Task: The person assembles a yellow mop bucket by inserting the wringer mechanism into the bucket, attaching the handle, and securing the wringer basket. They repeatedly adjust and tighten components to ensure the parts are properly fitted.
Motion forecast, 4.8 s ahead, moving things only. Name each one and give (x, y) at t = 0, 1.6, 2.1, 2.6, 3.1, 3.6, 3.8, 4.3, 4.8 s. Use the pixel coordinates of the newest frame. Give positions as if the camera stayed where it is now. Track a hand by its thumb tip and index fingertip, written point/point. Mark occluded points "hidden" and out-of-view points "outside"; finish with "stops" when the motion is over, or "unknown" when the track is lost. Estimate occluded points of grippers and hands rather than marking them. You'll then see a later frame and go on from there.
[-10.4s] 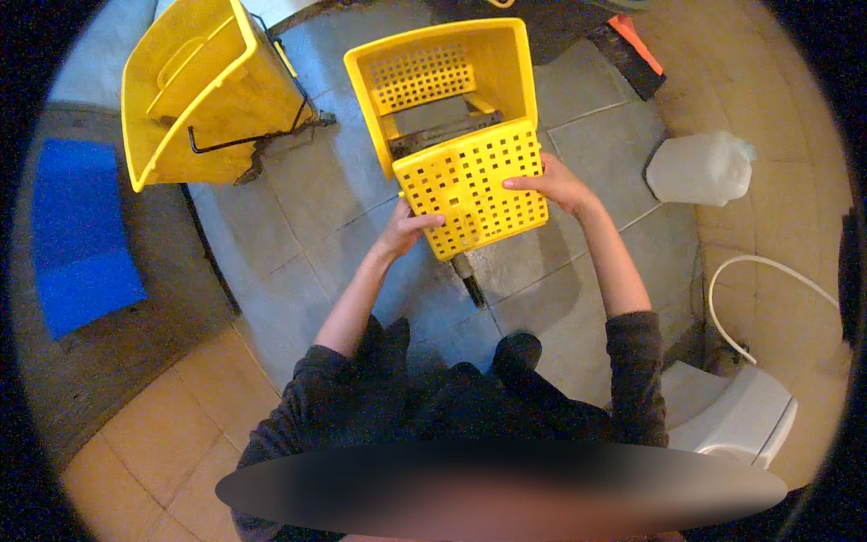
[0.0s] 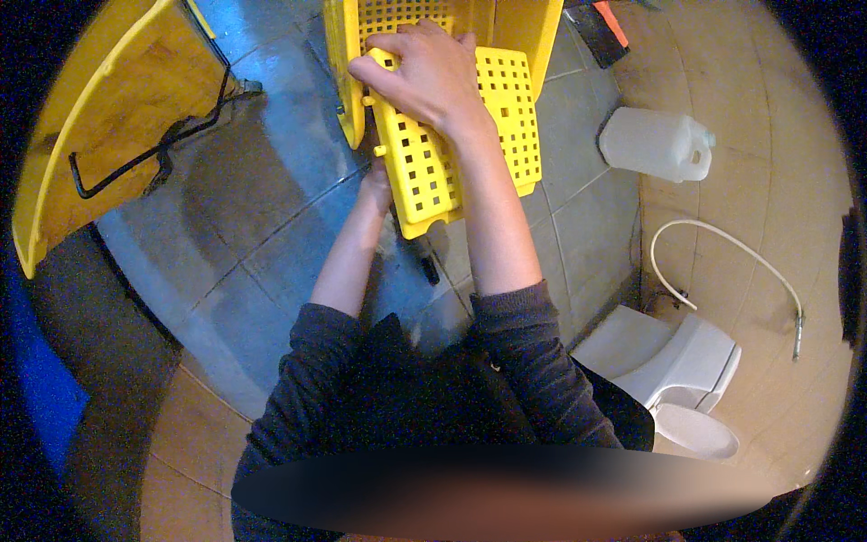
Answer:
yellow mop wringer with lever handle: hidden (451, 58) (461, 52) (462, 41) (456, 52) (454, 50) (457, 47) (464, 44) (447, 52)
yellow perforated press plate: (458, 140) (437, 159) (436, 156) (439, 155) (420, 150) (419, 142) (420, 139) (422, 129) (418, 118)
right hand: (351, 72)/(374, 49) (378, 91)/(393, 56) (397, 96)/(405, 66) (408, 154)/(410, 89) (420, 122)/(426, 83) (415, 102)/(424, 72) (417, 92)/(424, 69) (401, 212)/(432, 200) (417, 249)/(429, 222)

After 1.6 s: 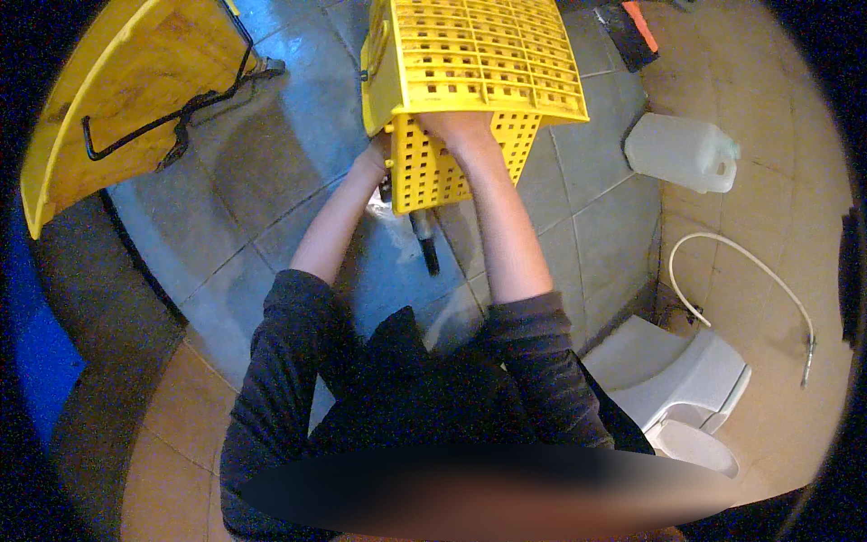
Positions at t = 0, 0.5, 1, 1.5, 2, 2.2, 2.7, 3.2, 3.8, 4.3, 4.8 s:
yellow mop wringer with lever handle: (471, 61) (480, 56) (484, 43) (477, 55) (477, 51) (480, 49) (486, 47) (468, 54) (469, 168) (537, 239) (534, 209)
yellow perforated press plate: (458, 160) (457, 157) (460, 156) (442, 150) (441, 141) (442, 139) (444, 129) (441, 118) (484, 146) (492, 148) (459, 87)
right hand: (399, 91)/(415, 56) (417, 97)/(427, 67) (427, 155)/(431, 90) (440, 124)/(448, 84) (436, 103)/(447, 73) (439, 93)/(446, 70) (421, 210)/(452, 200) (434, 248)/(448, 222) (626, 309)/(634, 283) (687, 377)/(701, 342) (703, 299)/(698, 293)

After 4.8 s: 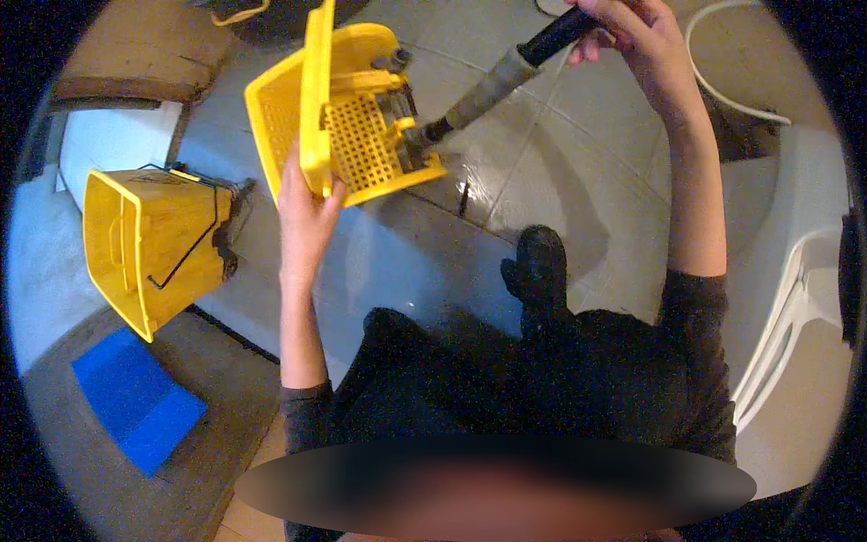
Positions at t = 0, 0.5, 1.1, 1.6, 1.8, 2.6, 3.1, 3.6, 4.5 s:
yellow mop wringer with lever handle: (349, 122) (352, 129) (345, 130) (348, 121) (350, 123) (355, 120) (345, 143) (338, 140) (345, 135)
yellow perforated press plate: (317, 95) (323, 98) (336, 100) (322, 107) (301, 122) (255, 141) (255, 137) (261, 121) (261, 120)
small dark metal spring: (465, 199) (465, 199) (467, 210) hidden hidden hidden hidden hidden (406, 181)
left hand: (332, 185)/(300, 143) (347, 187)/(330, 164) (356, 183)/(343, 147) (356, 185)/(340, 170) (349, 194)/(329, 175) (305, 204)/(225, 163) (278, 172)/(287, 193) (290, 182)/(302, 197) (307, 177)/(317, 197)
right hand: outside/(575, 1) (493, 174)/(483, 163) (473, 216)/(464, 204) (492, 126)/(492, 100) (470, 122)/(470, 98) (344, 210)/(338, 165) (443, 188)/(434, 181) (423, 168)/(414, 158) (407, 175)/(404, 172)

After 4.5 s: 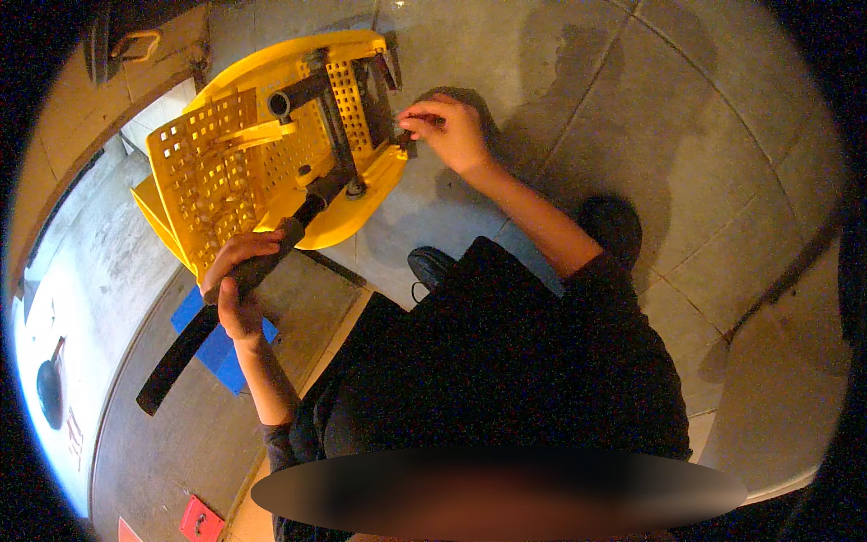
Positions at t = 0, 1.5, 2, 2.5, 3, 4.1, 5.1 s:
small dark metal spring: (410, 126) (420, 134) (385, 101) (393, 113) (403, 111) (413, 163) (406, 163)
left hand: (230, 286)/(266, 248) (230, 279)/(265, 255) (224, 292)/(256, 270) (223, 293)/(254, 274) (224, 291)/(258, 272) (220, 278)/(261, 263) (287, 227)/(291, 222)
right hand: (407, 123)/(404, 117) (417, 135)/(414, 125) (362, 104)/(378, 106) (372, 106)/(376, 109) (376, 112)/(380, 124) (410, 168)/(407, 157) (409, 169)/(401, 158)

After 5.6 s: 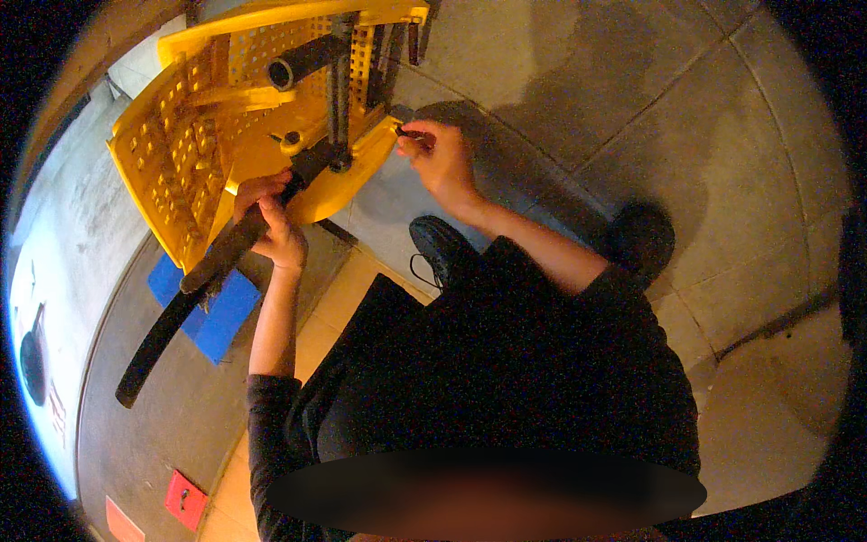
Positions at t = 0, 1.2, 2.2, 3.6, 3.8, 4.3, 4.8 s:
yellow perforated press plate: (171, 160) (189, 156) (189, 155) stops
small dark metal spring: (408, 134) (417, 106) (408, 102) (427, 101) (423, 94) (415, 86) (414, 97)
left hand: (264, 196)/(269, 190) (277, 184)/(278, 182) (276, 182)/(278, 181) (279, 178)/(279, 177) stops
right hand: (402, 142)/(403, 132) (417, 102)/(415, 101) (404, 93)/(408, 83) (428, 89)/(426, 86) (426, 81)/(424, 82) (418, 79)/(411, 79) (415, 90)/(409, 88)

